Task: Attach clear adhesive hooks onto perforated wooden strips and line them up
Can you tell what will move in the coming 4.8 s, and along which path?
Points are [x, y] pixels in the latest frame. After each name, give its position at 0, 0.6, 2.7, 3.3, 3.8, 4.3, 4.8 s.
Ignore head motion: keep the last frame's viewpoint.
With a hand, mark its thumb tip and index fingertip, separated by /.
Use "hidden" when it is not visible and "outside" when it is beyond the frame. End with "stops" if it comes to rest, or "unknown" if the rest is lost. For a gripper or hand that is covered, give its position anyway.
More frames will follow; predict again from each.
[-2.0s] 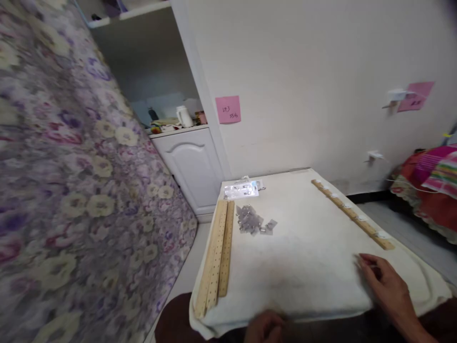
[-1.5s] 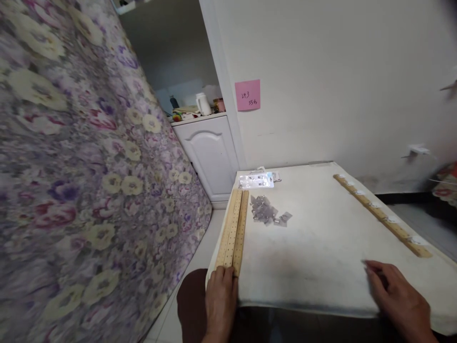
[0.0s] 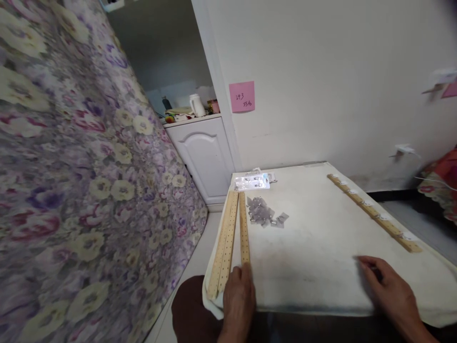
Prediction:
perforated wooden strip: [245, 237] [254, 239] [297, 260] [283, 247] [285, 250] [286, 251] [274, 245]
clear adhesive hook: [282, 218] [282, 218] [282, 218] [282, 218] [287, 216] [283, 218] [255, 221]
left hand: [247, 280]/[249, 268] [264, 281]/[261, 270] [248, 236]/[246, 224] [247, 239]/[245, 224] [247, 237]/[248, 225] stops
right hand: [359, 266]/[358, 260] [261, 267]/[261, 262] unknown

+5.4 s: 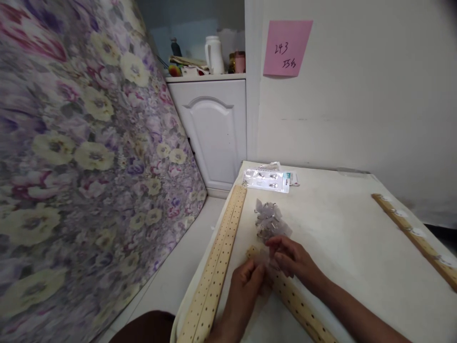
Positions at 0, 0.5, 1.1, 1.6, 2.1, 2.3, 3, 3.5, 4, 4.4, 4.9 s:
perforated wooden strip: [294, 301] [294, 301] [290, 300] [290, 301] [289, 302] [289, 302] [290, 304] [291, 305] [292, 304] [298, 311] [301, 326]
clear adhesive hook: [266, 259] [264, 265] [258, 257] [258, 257] [258, 256] [258, 255] [257, 257] [258, 257] [257, 257] [253, 255] [253, 255]
left hand: [265, 264]/[265, 280] [262, 265]/[261, 277] [252, 277]/[255, 265] [247, 284]/[255, 263] [246, 282]/[253, 260] [247, 284]/[254, 262] [246, 281]/[252, 262] [248, 278]/[253, 262] [248, 278]/[252, 260] [247, 281]/[251, 279] [255, 310]/[259, 317]
right hand: [273, 257]/[269, 249] [269, 267]/[272, 264] [266, 253]/[264, 246] [266, 254]/[262, 250] [266, 252]/[263, 251] [266, 252]/[263, 250] [265, 254]/[262, 255] [264, 260]/[261, 255] [266, 262]/[260, 251] [301, 308]/[294, 286] outside/[308, 340]

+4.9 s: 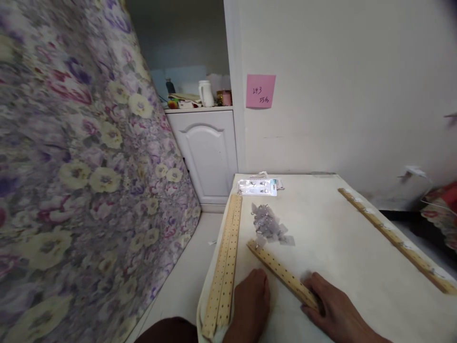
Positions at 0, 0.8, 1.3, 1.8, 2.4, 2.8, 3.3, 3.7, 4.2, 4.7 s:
perforated wooden strip: [300, 290] [286, 297] stops
clear adhesive hook: [288, 240] [287, 239] [288, 240] [267, 253] [264, 258] stops
left hand: [264, 280]/[268, 287] [264, 285]/[268, 278] [265, 284]/[268, 279] [257, 280]/[261, 271] [254, 281]/[258, 263] [255, 281]/[259, 262] [256, 280]/[260, 262] [256, 277]/[260, 262] [253, 272]/[257, 259] [255, 277]/[261, 262]
right hand: [309, 307]/[306, 297] [295, 253]/[294, 249] [295, 243]/[294, 242] [272, 247]/[269, 249] [268, 253]/[265, 252] stops

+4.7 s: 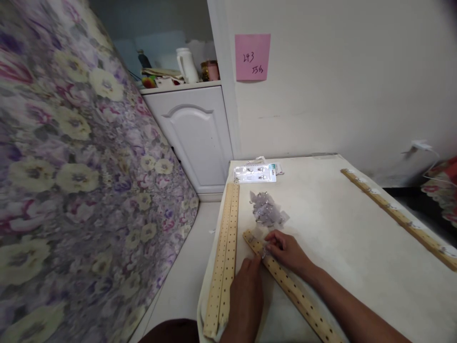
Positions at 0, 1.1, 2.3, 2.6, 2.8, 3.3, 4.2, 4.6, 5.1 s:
perforated wooden strip: [290, 287] [291, 288] [288, 284] [289, 285] [290, 285] [301, 299] [306, 303] stops
clear adhesive hook: hidden [283, 218] [283, 218] [283, 222] [286, 221] [292, 249] [284, 271] stops
left hand: [256, 272]/[261, 255] [256, 268]/[259, 255] [271, 280]/[278, 277] [271, 281]/[278, 275] [271, 281]/[278, 277] [276, 293]/[286, 287] [269, 293]/[276, 274] stops
right hand: [270, 247]/[267, 243] [273, 242]/[271, 237] [285, 221]/[284, 215] [288, 222]/[290, 223] [292, 221]/[296, 224] [297, 243]/[296, 238] [285, 262]/[283, 258] stops

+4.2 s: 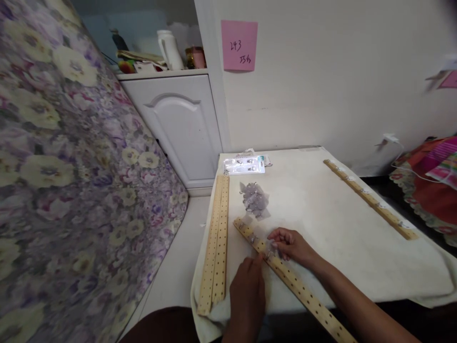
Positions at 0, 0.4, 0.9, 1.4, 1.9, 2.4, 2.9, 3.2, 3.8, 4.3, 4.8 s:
perforated wooden strip: [291, 278] [291, 279] [291, 278] [291, 279] [292, 281] [295, 284] [294, 284] [290, 279] [279, 272] [275, 266] [275, 266]
left hand: [257, 273]/[263, 256] [256, 273]/[264, 255] [257, 272]/[264, 256] [256, 272]/[265, 256] [257, 272]/[265, 257] [257, 268]/[263, 256] [255, 266]/[261, 263] stops
right hand: [272, 244]/[270, 241] [272, 245]/[271, 243] [273, 245]/[272, 243] [270, 251]/[270, 244] [269, 252]/[270, 243] [289, 257]/[289, 251] [302, 299]/[302, 288] [296, 291]/[299, 285] [286, 286]/[290, 276] [274, 204]/[272, 202] [271, 197]/[273, 200]

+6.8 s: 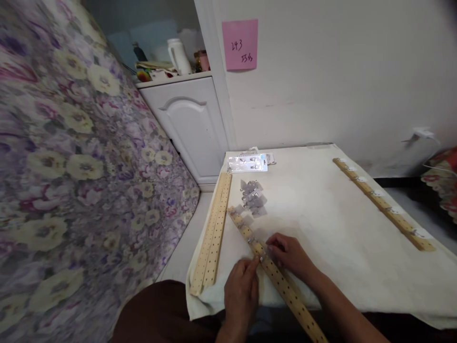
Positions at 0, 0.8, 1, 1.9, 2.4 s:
perforated wooden strip: [273, 272] [274, 275] [273, 274] [263, 261] [263, 261]
right hand: [272, 248]/[269, 249] [267, 254]/[268, 247] [267, 254]/[267, 246] [278, 220]/[276, 220] [254, 204]/[259, 199]

